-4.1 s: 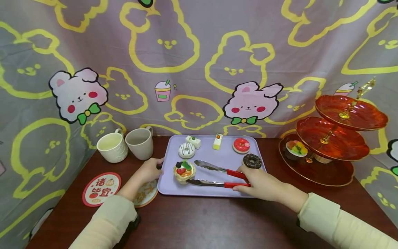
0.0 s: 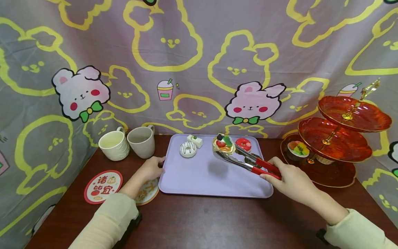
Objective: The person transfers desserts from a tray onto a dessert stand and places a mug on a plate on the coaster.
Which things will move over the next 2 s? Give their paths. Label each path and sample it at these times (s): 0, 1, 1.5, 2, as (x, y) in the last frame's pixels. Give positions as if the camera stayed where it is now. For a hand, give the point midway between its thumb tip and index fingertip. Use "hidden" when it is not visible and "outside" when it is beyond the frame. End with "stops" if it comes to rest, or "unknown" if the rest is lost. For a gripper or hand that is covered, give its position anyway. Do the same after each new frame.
metal tongs with red handles: (254, 165) (285, 170) (299, 175) (315, 181)
fruit tart with berries and cream: (224, 146) (255, 146) (270, 150) (286, 153)
right hand: (264, 173) (297, 179) (311, 184) (329, 190)

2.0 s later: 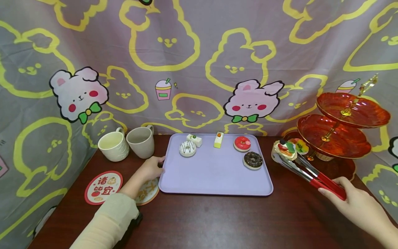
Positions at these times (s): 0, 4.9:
fruit tart with berries and cream: (285, 151) (320, 164)

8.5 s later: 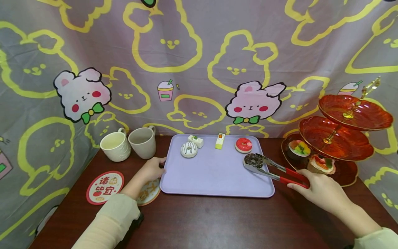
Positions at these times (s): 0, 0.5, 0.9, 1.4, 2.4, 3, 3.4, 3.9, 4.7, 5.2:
metal tongs with red handles: (283, 176) (283, 175) (285, 171) (294, 162) (327, 149) (349, 149) (349, 151) (348, 150) (348, 150) (343, 147)
chocolate donut: (254, 161) (253, 160) (253, 154) (259, 144) (291, 126) (314, 127) (317, 131) (316, 132) stops
right hand: (293, 180) (294, 179) (297, 176) (307, 167) (344, 153) (366, 154) (368, 157) unknown

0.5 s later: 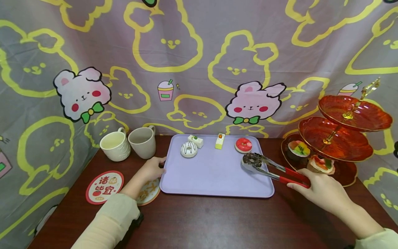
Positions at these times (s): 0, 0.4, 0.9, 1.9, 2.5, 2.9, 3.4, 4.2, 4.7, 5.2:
metal tongs with red handles: (282, 175) (285, 171) (293, 162) (327, 149) (348, 150) (348, 151) (348, 151) (347, 150) (343, 148) (330, 151)
chocolate donut: (252, 160) (253, 154) (259, 144) (291, 126) (314, 127) (317, 131) (316, 132) (313, 135) stops
right hand: (293, 180) (297, 176) (307, 167) (344, 154) (366, 154) (368, 158) unknown

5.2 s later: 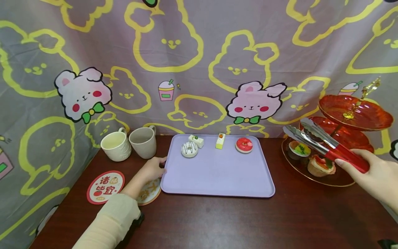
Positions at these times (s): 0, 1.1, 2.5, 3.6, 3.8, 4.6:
metal tongs with red handles: (331, 150) (280, 158) (268, 157) (270, 162) (270, 163) (301, 161)
red glazed donut: (244, 145) (244, 145) (244, 145) (242, 148) (241, 148) (263, 141)
right hand: (348, 155) (290, 161) (276, 162) (279, 165) (280, 166) (315, 166)

